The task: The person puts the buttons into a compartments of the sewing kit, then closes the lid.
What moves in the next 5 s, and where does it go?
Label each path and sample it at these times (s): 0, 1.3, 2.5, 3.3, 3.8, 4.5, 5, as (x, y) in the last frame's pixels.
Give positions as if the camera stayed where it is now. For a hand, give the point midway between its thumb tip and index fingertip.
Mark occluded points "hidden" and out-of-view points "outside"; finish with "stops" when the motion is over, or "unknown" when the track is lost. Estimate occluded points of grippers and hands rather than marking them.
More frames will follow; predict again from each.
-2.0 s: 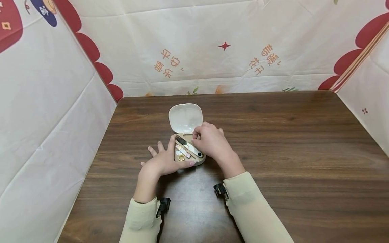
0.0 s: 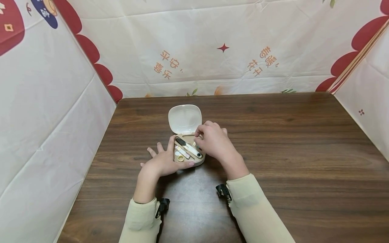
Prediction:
right hand: (202, 139) (224, 136) (226, 144) (229, 145) stops

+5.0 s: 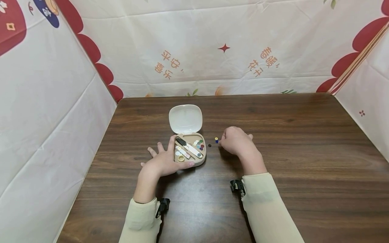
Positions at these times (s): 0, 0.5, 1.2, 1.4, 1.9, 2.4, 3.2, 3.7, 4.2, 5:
right hand: (231, 143) (228, 142) (223, 138) (219, 138) (214, 139) (210, 139) (204, 139) (201, 138) (199, 138) (217, 130)

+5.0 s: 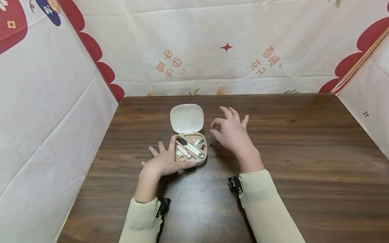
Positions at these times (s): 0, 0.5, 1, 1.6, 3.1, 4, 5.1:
right hand: (218, 130) (227, 137) (226, 140) (227, 140) (225, 134) (221, 132) (212, 136)

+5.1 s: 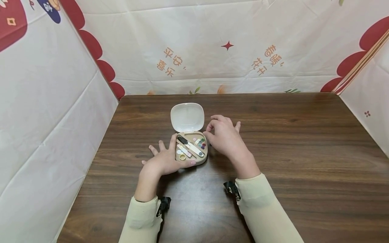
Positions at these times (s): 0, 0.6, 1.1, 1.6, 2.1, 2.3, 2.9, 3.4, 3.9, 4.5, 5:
right hand: (212, 135) (205, 136) (207, 138) (209, 136) (214, 131) (218, 132) (227, 134) (226, 137) (226, 132) (226, 136) (230, 133)

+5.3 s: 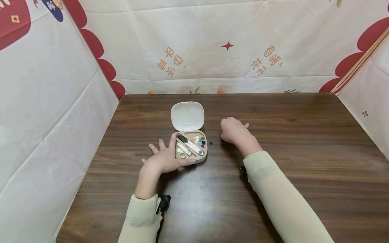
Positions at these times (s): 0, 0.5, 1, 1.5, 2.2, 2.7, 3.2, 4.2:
right hand: (231, 131) (232, 131) (232, 131) (234, 133) (230, 136) (226, 128) (217, 128) (197, 136)

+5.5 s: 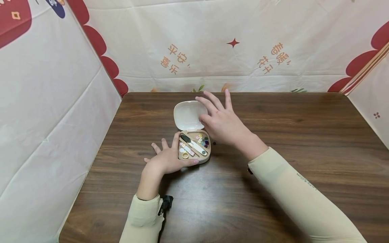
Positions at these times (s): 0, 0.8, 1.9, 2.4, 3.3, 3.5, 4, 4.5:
right hand: (210, 122) (223, 132) (222, 144) (222, 143) (220, 144) (221, 144) stops

